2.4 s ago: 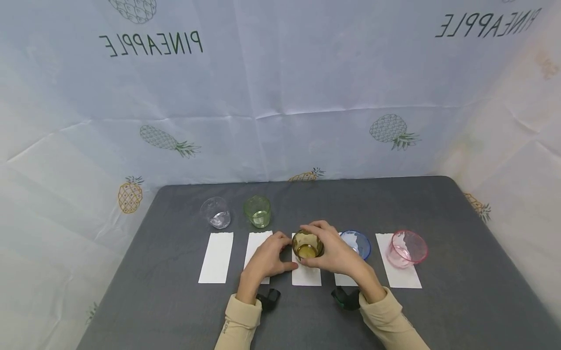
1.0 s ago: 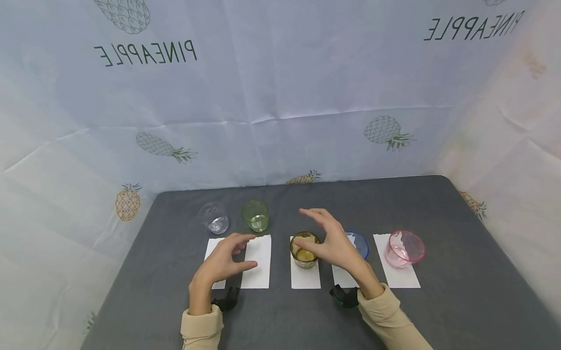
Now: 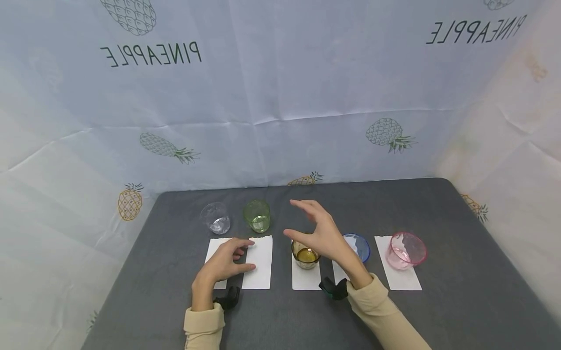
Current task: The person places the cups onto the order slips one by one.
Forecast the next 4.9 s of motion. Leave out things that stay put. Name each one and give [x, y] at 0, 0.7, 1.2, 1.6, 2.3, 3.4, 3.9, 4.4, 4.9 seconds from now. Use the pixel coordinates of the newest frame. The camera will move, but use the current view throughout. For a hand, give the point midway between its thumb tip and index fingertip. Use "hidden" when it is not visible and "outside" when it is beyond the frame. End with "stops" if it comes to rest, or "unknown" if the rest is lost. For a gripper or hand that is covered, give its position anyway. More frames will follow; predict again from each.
green translucent cup: [258, 216] [258, 216] [258, 216] [256, 215] [256, 215] [256, 217] [255, 219] [254, 223] [255, 230]
right hand: [287, 219] [268, 205] [256, 207] [250, 211] [254, 212] [253, 214] [250, 216] [249, 223] [250, 230]

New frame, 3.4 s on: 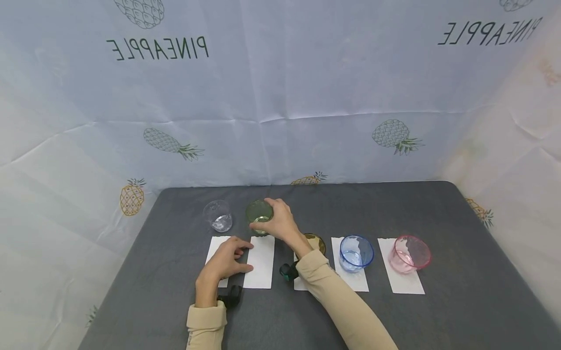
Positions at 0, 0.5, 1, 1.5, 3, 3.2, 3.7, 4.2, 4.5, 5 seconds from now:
green translucent cup: [259, 216] [259, 218] [258, 222] [258, 229] [259, 245] stops
right hand: [256, 213] [254, 215] [253, 222] [254, 230] [255, 247] stops

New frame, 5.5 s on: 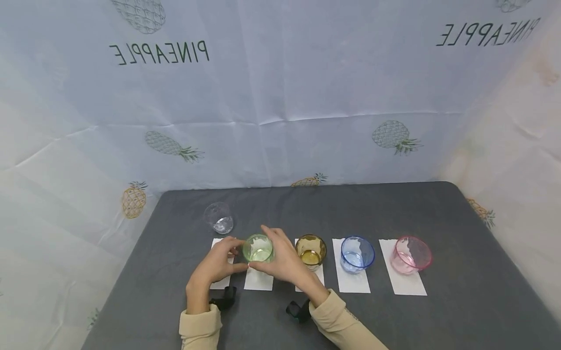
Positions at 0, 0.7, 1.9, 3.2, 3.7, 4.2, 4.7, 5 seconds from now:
left hand: [247, 261] [220, 261] [213, 266] stops
right hand: [254, 246] [255, 226] [221, 209] [216, 214] [217, 216] [214, 215] [214, 220] [213, 222]

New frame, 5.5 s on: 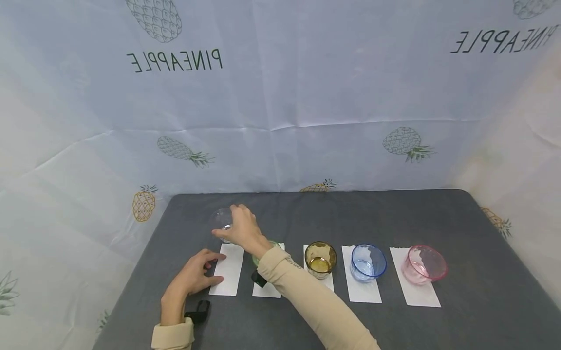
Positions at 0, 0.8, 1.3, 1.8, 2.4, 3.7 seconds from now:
clear colorless cup: [225, 223] [225, 224] [222, 237] [220, 248] [222, 254] [220, 257]
right hand: [219, 221] [222, 222] [216, 237] [215, 251] [217, 255] [217, 257]

